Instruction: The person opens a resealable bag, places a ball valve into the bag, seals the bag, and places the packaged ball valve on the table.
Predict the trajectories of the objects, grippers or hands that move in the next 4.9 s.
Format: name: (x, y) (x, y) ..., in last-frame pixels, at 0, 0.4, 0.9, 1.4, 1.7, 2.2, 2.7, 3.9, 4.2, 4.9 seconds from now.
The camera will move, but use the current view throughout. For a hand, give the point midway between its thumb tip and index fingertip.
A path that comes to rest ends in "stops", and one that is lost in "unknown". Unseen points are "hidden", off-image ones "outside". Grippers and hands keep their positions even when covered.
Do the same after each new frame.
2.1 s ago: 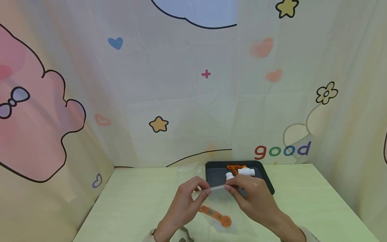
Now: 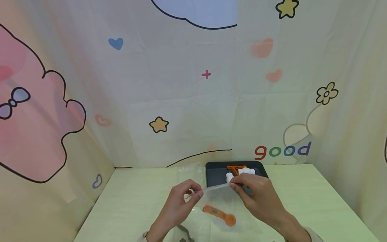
left hand: (204, 188) (204, 189) (200, 189) (199, 189) (196, 191) (196, 189) (198, 191) (204, 188) stops

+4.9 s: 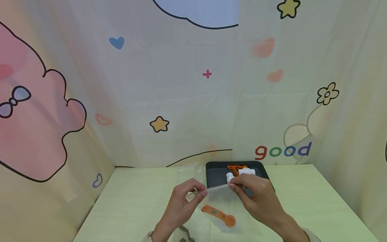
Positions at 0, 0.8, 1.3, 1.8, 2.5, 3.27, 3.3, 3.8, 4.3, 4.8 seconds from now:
clear resealable bag containing an orange-handled valve: (222, 212) (223, 210) (225, 207) (221, 207) (227, 216) (231, 230) (231, 231) (232, 235) (228, 228) (229, 224)
left hand: (207, 188) (202, 189) (200, 190) (198, 187) (205, 192) (209, 209) (209, 210) (209, 218) (209, 206) (210, 202)
right hand: (228, 183) (231, 182) (235, 180) (239, 181) (251, 189) (255, 204) (255, 205) (253, 213) (246, 199) (242, 194)

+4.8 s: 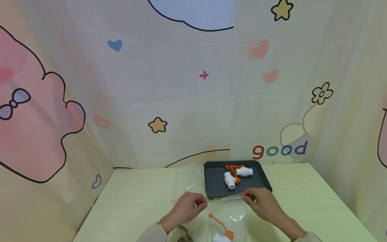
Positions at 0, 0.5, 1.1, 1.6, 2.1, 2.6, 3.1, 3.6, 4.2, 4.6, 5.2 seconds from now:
clear resealable bag with red strip: (189, 182) (189, 182) (189, 182) (189, 182) (189, 182) (189, 182) (188, 178) (189, 179) (184, 178) (186, 176) (200, 172)
left hand: (208, 201) (207, 202) (202, 189) (198, 187) (198, 186) (194, 189) (191, 187) (191, 176) (192, 169) (197, 169) (207, 169)
right hand: (240, 193) (238, 196) (235, 186) (228, 189) (221, 201) (222, 204) (222, 203) (224, 194) (220, 180) (217, 173) (214, 171)

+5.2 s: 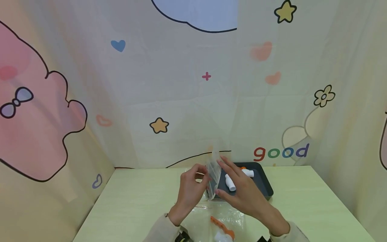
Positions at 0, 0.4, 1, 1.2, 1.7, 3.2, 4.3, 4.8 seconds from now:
clear resealable bag with red strip: (212, 175) (216, 177) (215, 175) (215, 177) (218, 179) (204, 189) (198, 189) (198, 190)
left hand: (209, 171) (213, 172) (217, 173) (215, 173) (206, 177) (199, 178) (194, 179) (194, 180)
right hand: (216, 173) (218, 174) (222, 173) (224, 176) (232, 174) (219, 188) (230, 176) (232, 170)

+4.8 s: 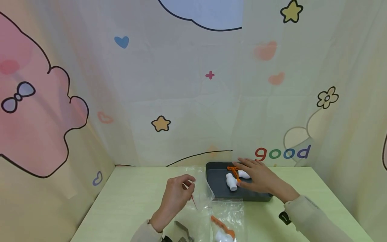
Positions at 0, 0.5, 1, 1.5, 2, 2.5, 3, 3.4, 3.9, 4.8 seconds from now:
white ball valve with orange handle: (233, 181) (233, 181) (233, 181) (232, 181) (233, 181) (225, 186) (224, 186) (225, 187) (224, 187) (225, 181)
right hand: (234, 170) (233, 172) (233, 175) (232, 179) (234, 179) (228, 185) (233, 184) (235, 181) (235, 184) (230, 174)

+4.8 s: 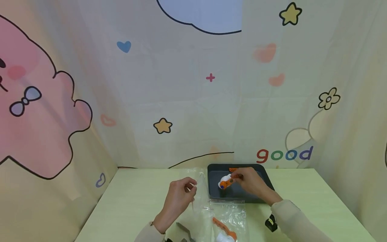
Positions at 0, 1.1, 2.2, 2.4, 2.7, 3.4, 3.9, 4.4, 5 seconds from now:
clear resealable bag with red strip: (200, 192) (201, 189) (206, 186) (207, 186) (212, 186) (215, 186) (216, 188) (216, 190) (217, 193)
white ball valve with orange handle: (226, 182) (228, 164) (215, 171) (217, 172) (217, 178) (215, 178) (215, 186) (215, 194) (216, 198)
left hand: (198, 182) (201, 176) (206, 172) (206, 171) (208, 171) (210, 171) stops
right hand: (231, 176) (237, 165) (229, 174) (230, 175) (228, 179) (220, 178) (219, 180) (216, 182) (217, 183)

